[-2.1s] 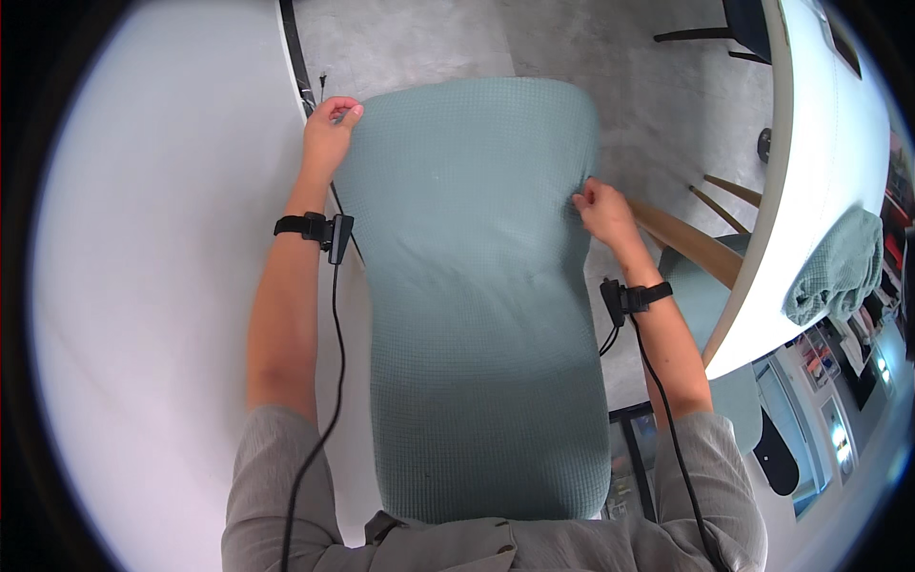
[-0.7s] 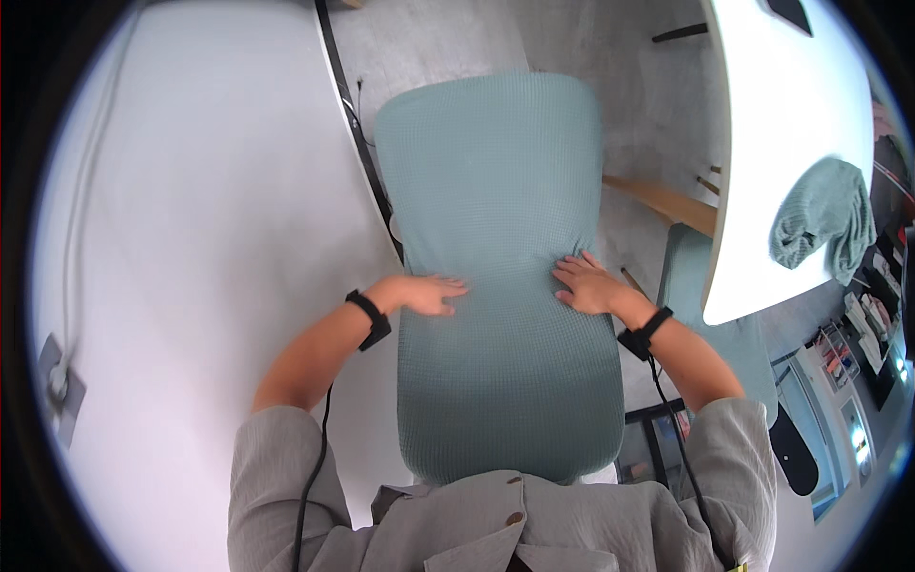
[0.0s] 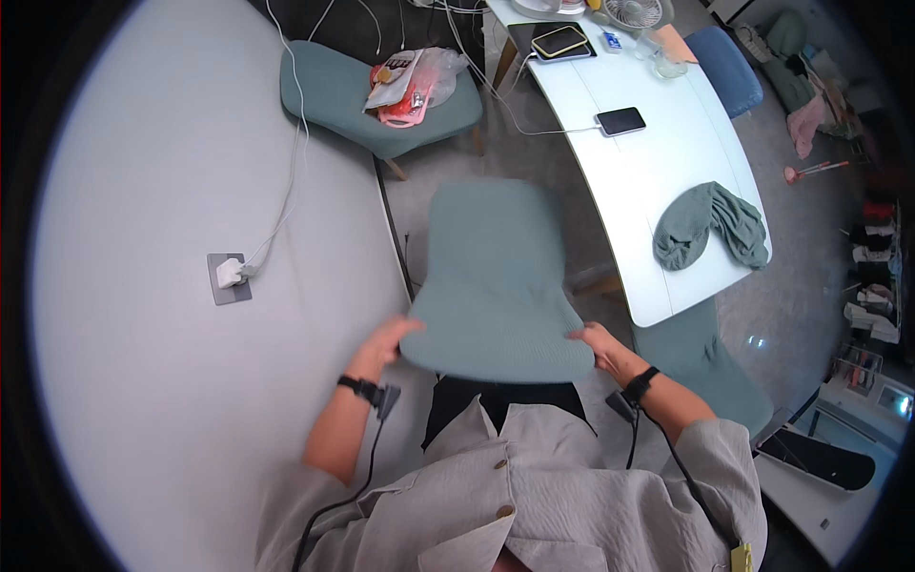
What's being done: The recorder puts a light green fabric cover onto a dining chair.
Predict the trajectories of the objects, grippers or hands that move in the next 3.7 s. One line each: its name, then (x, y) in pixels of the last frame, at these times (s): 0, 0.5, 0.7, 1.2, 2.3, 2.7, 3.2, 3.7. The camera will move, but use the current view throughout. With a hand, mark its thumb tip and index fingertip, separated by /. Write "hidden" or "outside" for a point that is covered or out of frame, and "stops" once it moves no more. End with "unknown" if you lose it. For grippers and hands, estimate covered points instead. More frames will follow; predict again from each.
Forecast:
dining chair with fitted green cover: (496, 286) (474, 237) (492, 236) (633, 292) stops
light green fabric chair cover: (706, 222) (706, 222) (706, 222) (706, 222) (765, 266) (800, 469) (759, 571) (799, 525)
left hand: (422, 323)/(427, 324) (426, 274)/(404, 267) (420, 271)/(404, 259) (595, 270)/(586, 255) (752, 297)/(750, 296) (835, 471)/(838, 467) outside/(797, 565) (809, 524)/(812, 521)
right hand: (568, 334)/(565, 331) (487, 328)/(481, 326) (547, 319)/(541, 313) (879, 317)/(879, 311) (736, 560)/(746, 551) unknown

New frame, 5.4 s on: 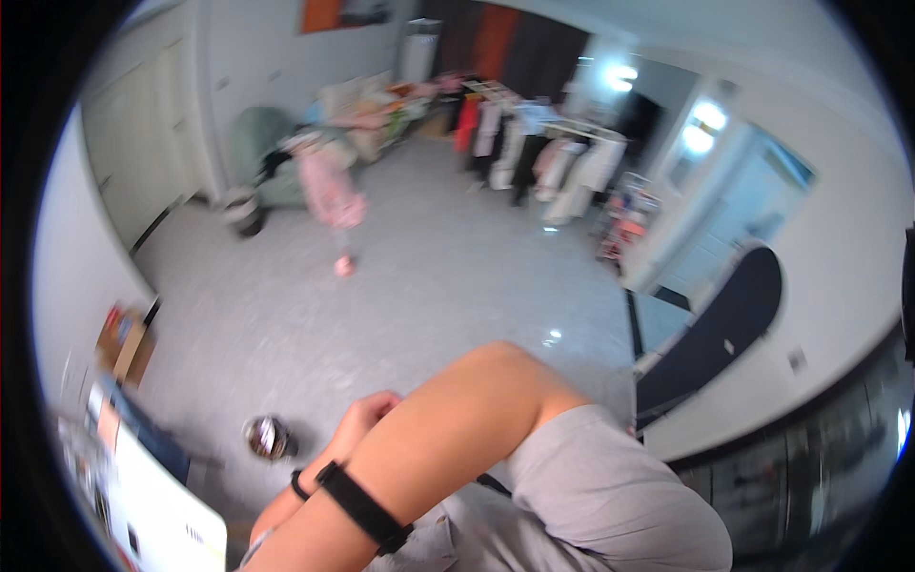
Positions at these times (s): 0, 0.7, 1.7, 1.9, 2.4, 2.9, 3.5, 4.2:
light green fabric chair cover: hidden (310, 388) (208, 313) (190, 275) (158, 237) (159, 288) (152, 355) (135, 356)
blue dining chair: (150, 436) (150, 436) (150, 436) (150, 436) (150, 436) (150, 436) (130, 413) (139, 411)
left hand: (414, 420)/(411, 418) (273, 376)/(273, 380) (196, 344)/(193, 350) (163, 315)/(165, 323) (118, 238)/(119, 249) (135, 306)/(139, 311) (127, 404)/(138, 395) (149, 415)/(154, 407)

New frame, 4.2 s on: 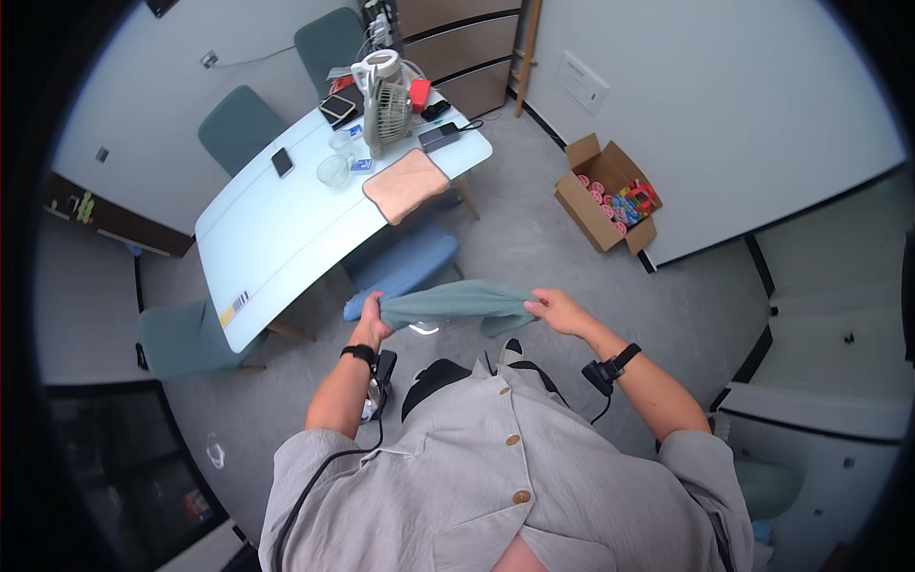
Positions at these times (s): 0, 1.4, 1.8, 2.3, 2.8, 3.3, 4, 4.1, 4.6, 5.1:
light green fabric chair cover: (460, 303) (293, 227) (258, 202) (415, 317) (428, 325) (428, 317) (431, 331) (425, 325) stops
left hand: (383, 292)/(403, 297) (148, 213)/(163, 194) (65, 253)/(74, 217) (375, 383)/(384, 386) (379, 385)/(379, 388) (382, 343)/(379, 341) (398, 392)/(405, 386) (391, 382)/(399, 373) (383, 377)/(389, 363) (353, 362)/(376, 353)
right hand: (525, 307)/(535, 312) (476, 43)/(455, 47) outside (507, 276)/(511, 276) (515, 313)/(515, 311) (484, 272)/(489, 272) (496, 296)/(495, 309) (492, 286)/(486, 302) (487, 301)/(479, 307) (483, 295)/(474, 303)

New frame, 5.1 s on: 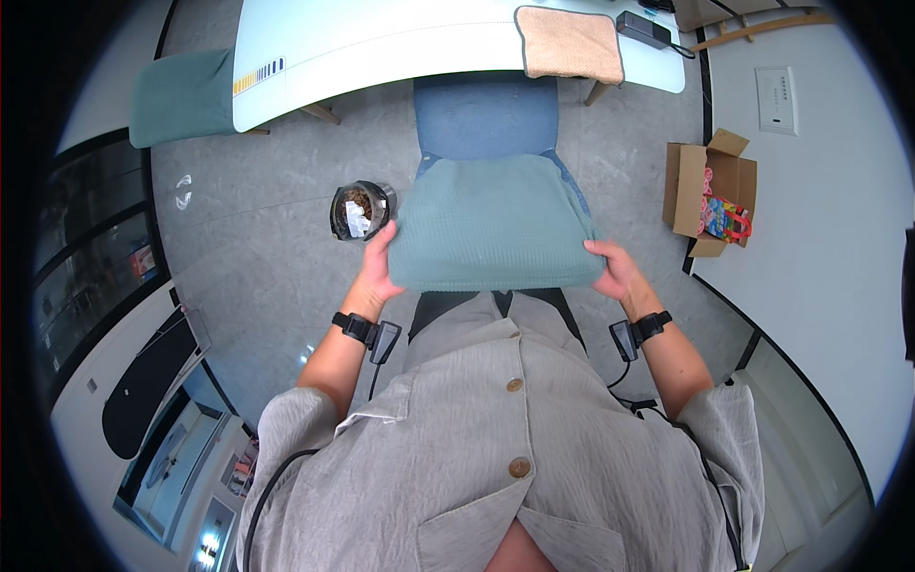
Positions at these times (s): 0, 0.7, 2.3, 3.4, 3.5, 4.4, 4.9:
light green fabric chair cover: (495, 229) (506, 214) (496, 207) (495, 214) (493, 214) (494, 235) (490, 246)
left hand: (392, 223)/(423, 217) (408, 227)/(413, 228) (373, 245)/(389, 241) (388, 178)/(399, 184) (386, 176)/(397, 182) (408, 173)/(412, 183) (401, 172)/(400, 181)
right hand: (588, 244)/(566, 233) (601, 211)/(597, 206) (612, 182)/(596, 183) (587, 170)/(581, 172) (578, 168)/(573, 170) (557, 156)/(557, 152) (553, 146)/(553, 141)

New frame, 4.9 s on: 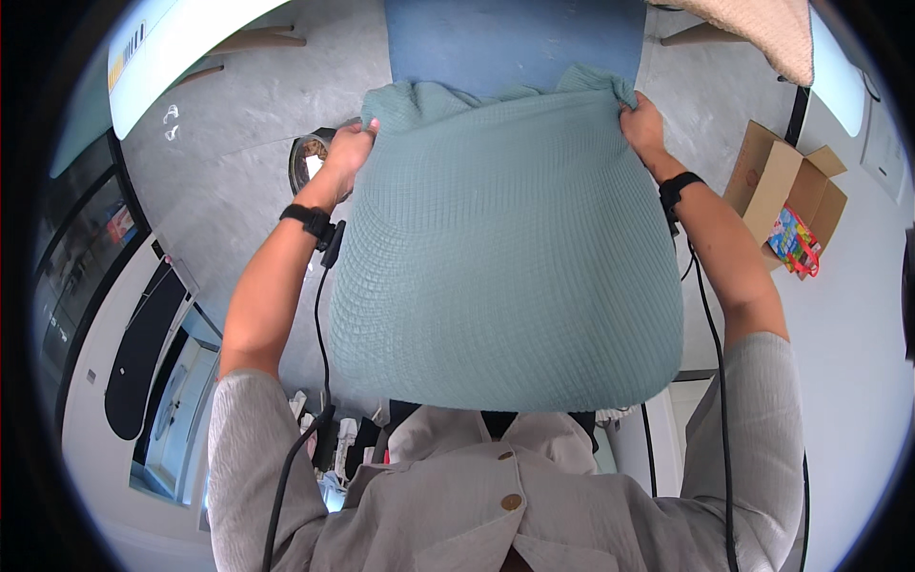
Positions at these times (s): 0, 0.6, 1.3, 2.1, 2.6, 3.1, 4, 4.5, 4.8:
light green fabric chair cover: (505, 243) (513, 241) (517, 221) (529, 262) (517, 318) (514, 230) (508, 211) (500, 228) (504, 256)
left hand: (375, 122)/(376, 132) (390, 104)/(408, 116) (425, 231)/(443, 217) (435, 318)/(436, 287) (269, 317)/(282, 313) (332, 223)/(349, 217) (362, 139)/(372, 144) (354, 308)/(371, 311) (304, 297)/(314, 324)
right hand: (622, 102)/(623, 92) (647, 141)/(634, 144) (647, 351)/(632, 324) (680, 376)/(664, 354) (652, 365)/(667, 365) (684, 299)/(672, 296) (672, 232)/(676, 253) (670, 235)/(653, 257) (680, 302)/(668, 311)

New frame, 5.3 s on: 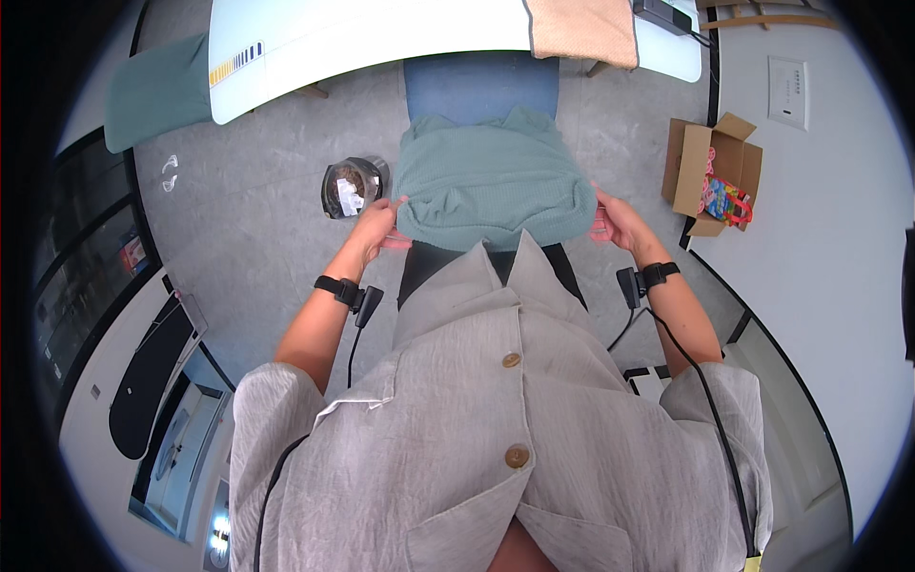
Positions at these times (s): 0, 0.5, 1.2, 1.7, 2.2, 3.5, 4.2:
light green fabric chair cover: (493, 183) (494, 186) (496, 199) (492, 207) (489, 178) (495, 197) (489, 221)
left hand: (404, 197)/(404, 213) (395, 210)/(399, 217) (398, 199)/(406, 197) (384, 170)/(384, 181) (416, 231)/(410, 226) (386, 190)/(403, 201) (390, 147)/(392, 156)
right hand: (591, 194)/(584, 210) (590, 209)/(581, 214) (585, 189)/(582, 195) (581, 195)/(577, 199) (581, 231)/(586, 221) (596, 186)/(588, 202) (579, 172)/(572, 175)

